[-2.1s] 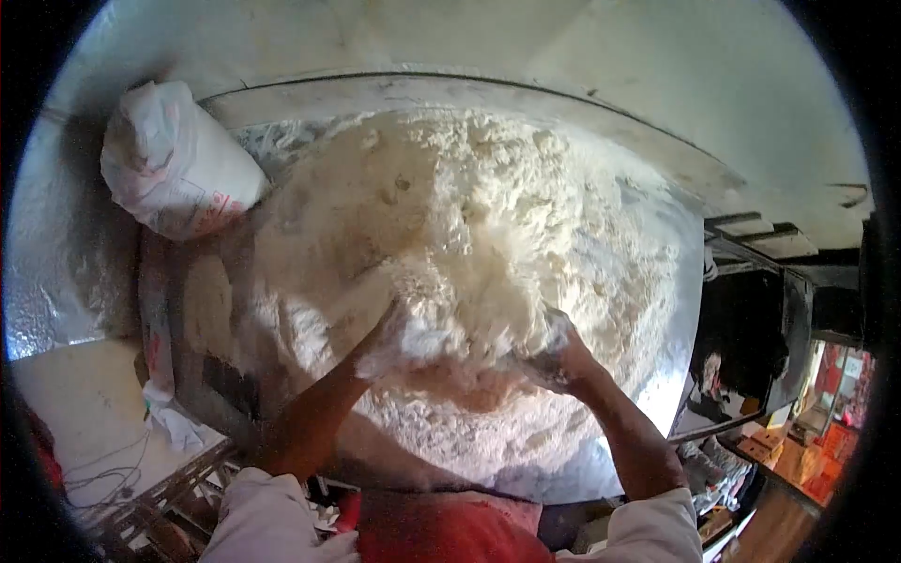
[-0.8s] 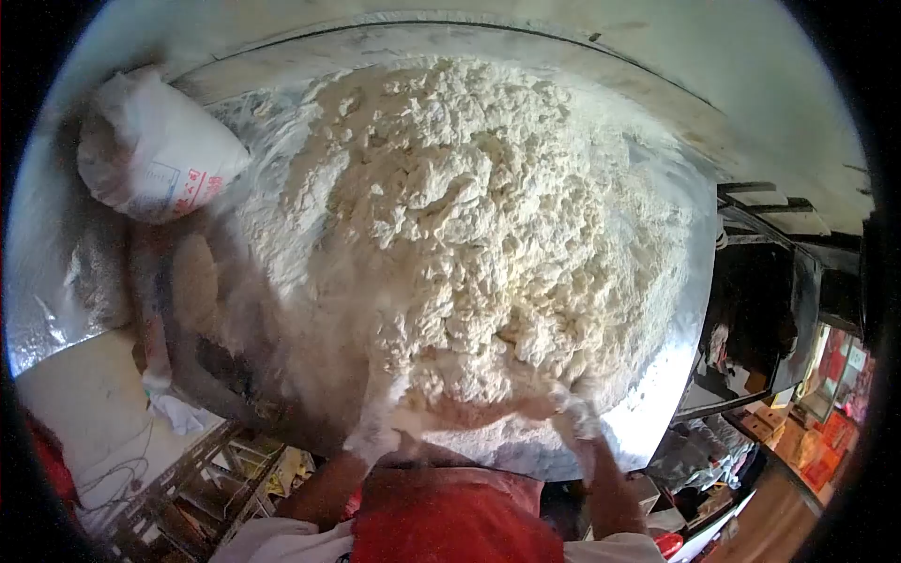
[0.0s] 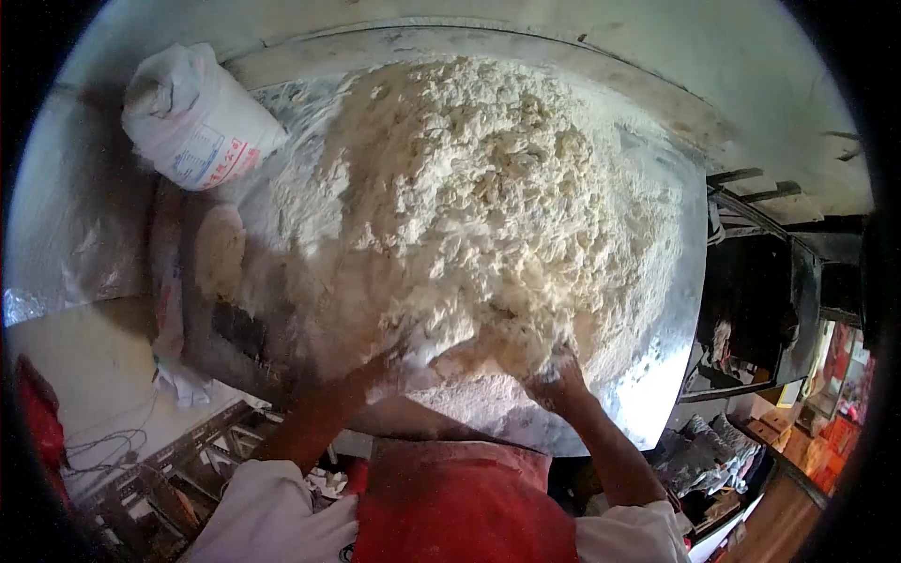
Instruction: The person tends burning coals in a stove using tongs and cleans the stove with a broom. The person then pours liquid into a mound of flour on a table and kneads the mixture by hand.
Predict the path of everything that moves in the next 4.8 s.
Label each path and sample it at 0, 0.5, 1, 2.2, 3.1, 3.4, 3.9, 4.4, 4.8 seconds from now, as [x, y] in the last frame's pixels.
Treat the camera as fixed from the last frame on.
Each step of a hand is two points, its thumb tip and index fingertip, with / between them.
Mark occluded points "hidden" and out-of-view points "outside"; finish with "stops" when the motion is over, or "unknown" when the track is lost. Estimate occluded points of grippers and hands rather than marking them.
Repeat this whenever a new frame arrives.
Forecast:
mound of shaggy flour dough: [479, 239] [482, 236] [489, 205] [473, 192] [462, 190] [482, 192] [474, 184] [487, 190] [475, 209]
left hand: [444, 339]/[456, 322] [427, 384]/[433, 386] [458, 244]/[464, 225] [368, 167]/[366, 155] [368, 136]/[375, 131] unknown
right hand: [522, 373]/[517, 356] [515, 414]/[515, 402] [533, 292]/[536, 288] [600, 191]/[597, 187] [600, 157]/[601, 156] [530, 146]/[527, 145] [591, 175]/[598, 144] [557, 129]/[565, 118] [511, 199]/[511, 190]

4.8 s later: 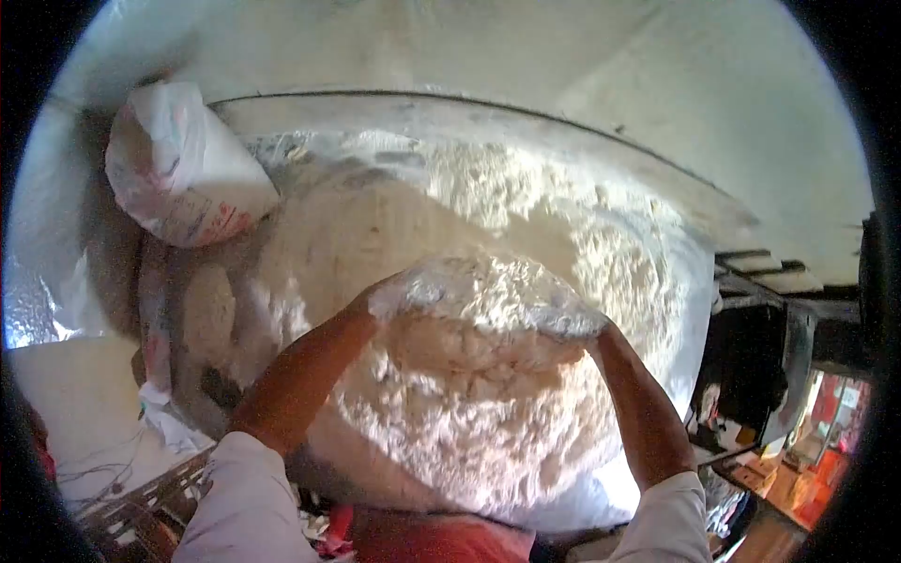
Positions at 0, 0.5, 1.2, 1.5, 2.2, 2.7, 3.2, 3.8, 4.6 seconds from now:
mound of shaggy flour dough: [479, 324] [500, 322] [491, 323] [488, 355] [492, 321] [476, 349] [473, 335] [472, 326] [468, 296]
left hand: [443, 273]/[457, 255] [428, 428]/[435, 413] [407, 324]/[429, 304] [421, 453]/[439, 425] [441, 347]/[452, 323] [424, 439]/[429, 409] [434, 489]/[440, 473] [450, 360]/[463, 334] [322, 421]/[321, 395]
right hand: [518, 317]/[518, 302] [491, 465]/[500, 441] [540, 343]/[559, 316] [479, 463]/[502, 442] [497, 381]/[506, 363] [505, 466]/[510, 449] [503, 512]/[504, 504] [504, 376]/[510, 366] [415, 451]/[409, 435]

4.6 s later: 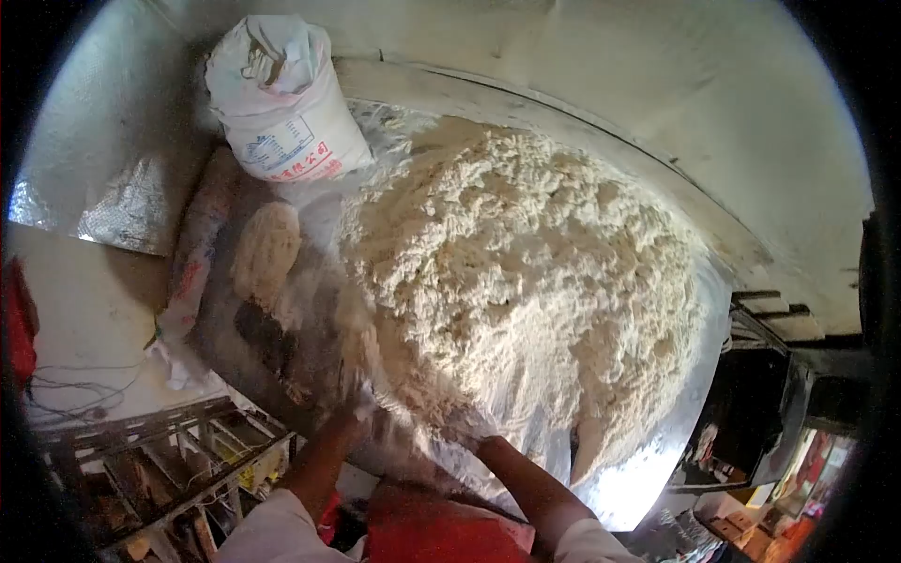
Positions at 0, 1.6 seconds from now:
mound of shaggy flour dough: [528, 281] [562, 297]
left hand: [377, 368]/[374, 348] [586, 424]/[604, 430]
right hand: [444, 426]/[440, 410] [620, 431]/[630, 432]

